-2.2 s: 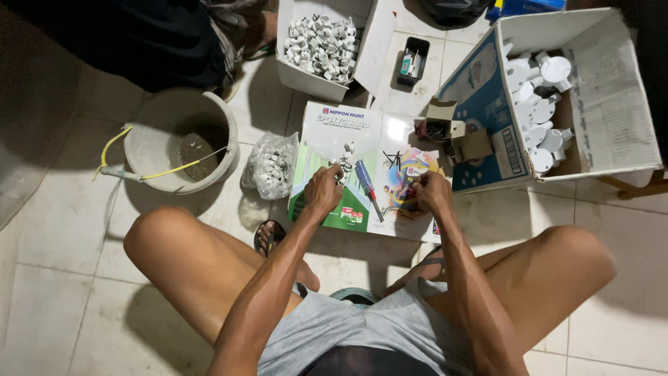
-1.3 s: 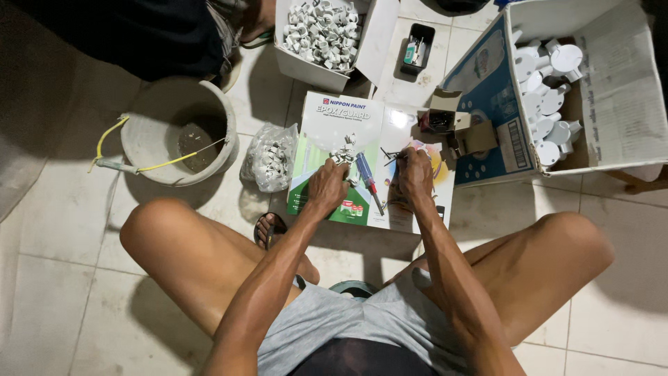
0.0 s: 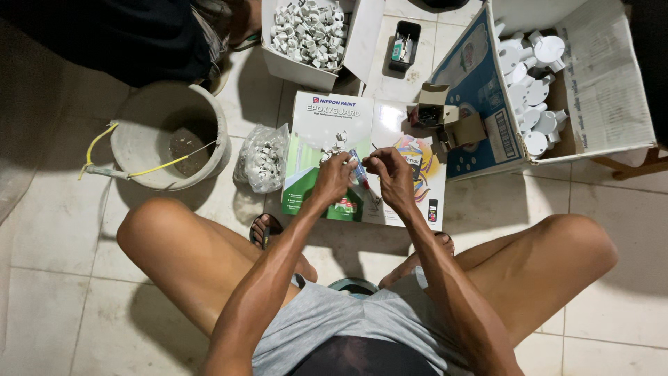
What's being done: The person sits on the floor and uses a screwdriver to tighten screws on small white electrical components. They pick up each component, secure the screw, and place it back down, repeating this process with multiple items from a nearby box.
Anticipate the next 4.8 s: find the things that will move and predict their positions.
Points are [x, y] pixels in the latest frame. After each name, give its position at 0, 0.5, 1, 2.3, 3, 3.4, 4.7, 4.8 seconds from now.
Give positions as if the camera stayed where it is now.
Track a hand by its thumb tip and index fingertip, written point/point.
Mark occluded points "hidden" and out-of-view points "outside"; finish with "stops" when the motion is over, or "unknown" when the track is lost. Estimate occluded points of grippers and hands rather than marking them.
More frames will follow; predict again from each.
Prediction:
small white plastic clip: [353, 160] [356, 164] [356, 166] [342, 151] stops
small black screw: [366, 158] [361, 161] [359, 165] [346, 148] stops
left hand: [356, 163]/[356, 168] [360, 168]/[362, 173] [355, 173]/[360, 174] [343, 154]/[347, 158] [343, 166]/[348, 170] [345, 157]/[348, 160] [345, 150]/[350, 158] [341, 156]/[347, 164]
right hand: [372, 158]/[371, 155] [369, 159]/[368, 156] [365, 165]/[360, 163] [371, 182]/[375, 176] [362, 181]/[365, 173] [366, 179]/[365, 176] [371, 179]/[365, 173] [362, 181]/[362, 180]

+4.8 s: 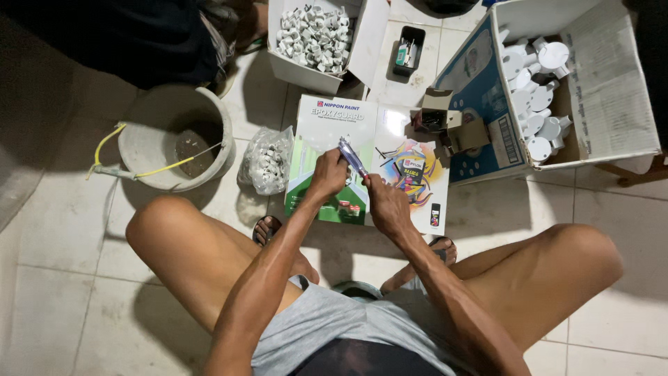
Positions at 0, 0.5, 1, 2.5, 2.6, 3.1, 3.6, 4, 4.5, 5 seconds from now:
blue-handled screwdriver: [363, 174] [369, 170] [381, 160] [377, 165] [379, 163] [375, 182] stops
small white plastic clip: [343, 157] [348, 152] [346, 152] [343, 149] [343, 151] [346, 158] [346, 172] hidden hidden hidden
left hand: [345, 160]/[350, 167] [348, 154]/[353, 162] [345, 150]/[347, 154] [342, 150]/[347, 162] [342, 150]/[346, 155] [344, 151]/[348, 159] [348, 172]/[344, 171] [338, 179]/[336, 177] [343, 185]/[343, 174] [354, 183]/[351, 179]
right hand: [366, 185]/[366, 184] [371, 181]/[364, 182] [383, 169]/[375, 176] [379, 177]/[374, 183] [384, 172]/[376, 178] [373, 184]/[383, 187] [356, 185]/[359, 175] [345, 81]/[352, 82] [391, 169]/[399, 163] [389, 165]/[388, 164]

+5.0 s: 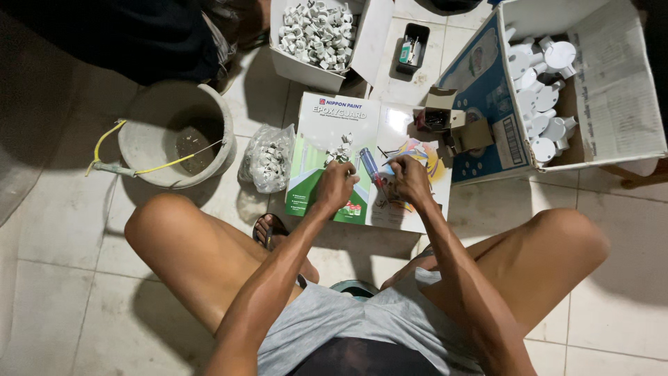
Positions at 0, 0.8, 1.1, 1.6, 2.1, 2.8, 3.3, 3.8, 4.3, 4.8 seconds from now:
small white plastic clip: [350, 171] [365, 158] [364, 158] [363, 156] [366, 161] [361, 165] [364, 168] [359, 166] [353, 160] [352, 159]
small black screw: [386, 163] [371, 159] [370, 159] [370, 160] [371, 161] [365, 167] [367, 170] [363, 164] [357, 158] [356, 157]
left hand: [356, 181]/[353, 177] [365, 160]/[365, 156] [364, 159]/[363, 155] [359, 151]/[365, 159] [369, 170]/[369, 159] [363, 168]/[364, 173] [362, 170]/[362, 180] [360, 164]/[363, 171] [356, 160]/[358, 169] [352, 159]/[356, 165]
right hand: [392, 163]/[391, 162] [378, 157]/[379, 153] [372, 159]/[375, 156] [372, 161]/[374, 159] [373, 170]/[372, 165] [368, 172]/[364, 163] [366, 175]/[368, 168] [379, 195]/[385, 187] [382, 178]/[379, 180] [379, 183]/[377, 186]

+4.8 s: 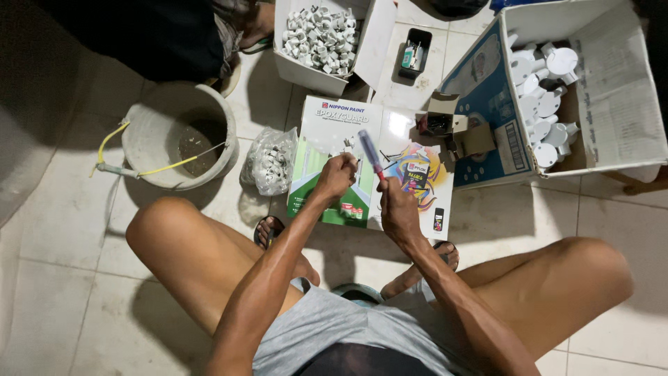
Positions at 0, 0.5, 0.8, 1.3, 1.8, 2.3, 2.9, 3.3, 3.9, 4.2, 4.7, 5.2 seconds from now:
blue-handled screwdriver: [379, 170] [377, 173] [396, 157] [387, 159] [375, 183] [368, 187] stops
small white plastic clip: [354, 162] [356, 160] [347, 153] [354, 155] [351, 176] [355, 196] hidden hidden hidden hidden hidden hidden
left hand: [354, 162]/[358, 168] [357, 161]/[361, 167] [347, 146]/[350, 153] [352, 153]/[358, 157] [361, 181]/[361, 179] [339, 169]/[338, 171] [318, 163]/[325, 159] [345, 175]/[344, 168] [351, 184]/[345, 172] [344, 183]/[353, 167] [347, 185]/[348, 183] [359, 165]/[362, 172]
right hand: [381, 186]/[379, 190] [382, 185]/[379, 194] [398, 172]/[388, 184] [390, 172]/[384, 184] [378, 190]/[390, 192] [353, 203]/[358, 196] [392, 151]/[395, 154] [389, 167]/[396, 163] [391, 183]/[396, 177] [392, 179]/[395, 177] [386, 184]/[390, 183] [378, 169]/[376, 165]

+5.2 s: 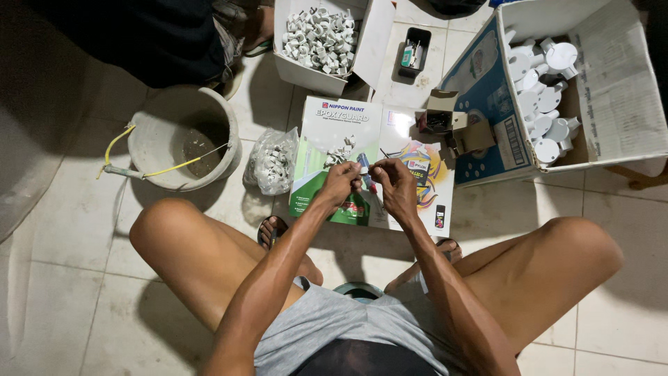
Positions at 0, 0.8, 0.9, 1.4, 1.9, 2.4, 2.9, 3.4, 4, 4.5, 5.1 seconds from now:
blue-handled screwdriver: [371, 185] [371, 185] [371, 185] [371, 185] [371, 185] [376, 173] [371, 166] [362, 176] [369, 172] [363, 177] [371, 175]
small white plastic clip: [363, 170] [367, 171] [367, 171] [362, 174] [356, 162] [349, 158] [351, 162] [347, 164] [349, 162] stops
small black screw: [371, 168] [371, 169] [372, 169] [365, 173] [360, 160] stops
right hand: [377, 167]/[376, 164] [375, 169]/[376, 166] [374, 170]/[373, 167] [368, 175]/[364, 173] [367, 176]/[372, 165] [379, 180]/[381, 173] [371, 177]/[372, 166] [365, 187]/[367, 179] [372, 182]/[372, 174] [367, 185]/[367, 181] [371, 183]/[375, 178]

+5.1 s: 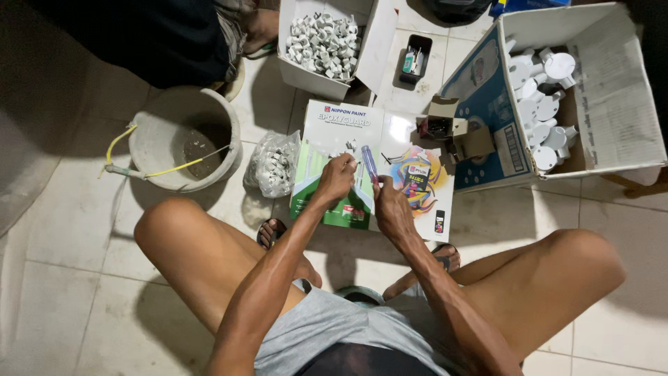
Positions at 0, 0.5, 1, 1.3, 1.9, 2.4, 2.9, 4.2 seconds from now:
small white plastic clip: [353, 164] [351, 163] [349, 165] [352, 163] [352, 160] [349, 159] [350, 161] [362, 177]
right hand: [373, 187]/[376, 182] [374, 185]/[380, 173] [370, 190]/[373, 181] [378, 185]/[382, 178] [383, 190]/[386, 187] [381, 189]/[387, 188] [376, 191]/[376, 182] [375, 172]/[370, 168]

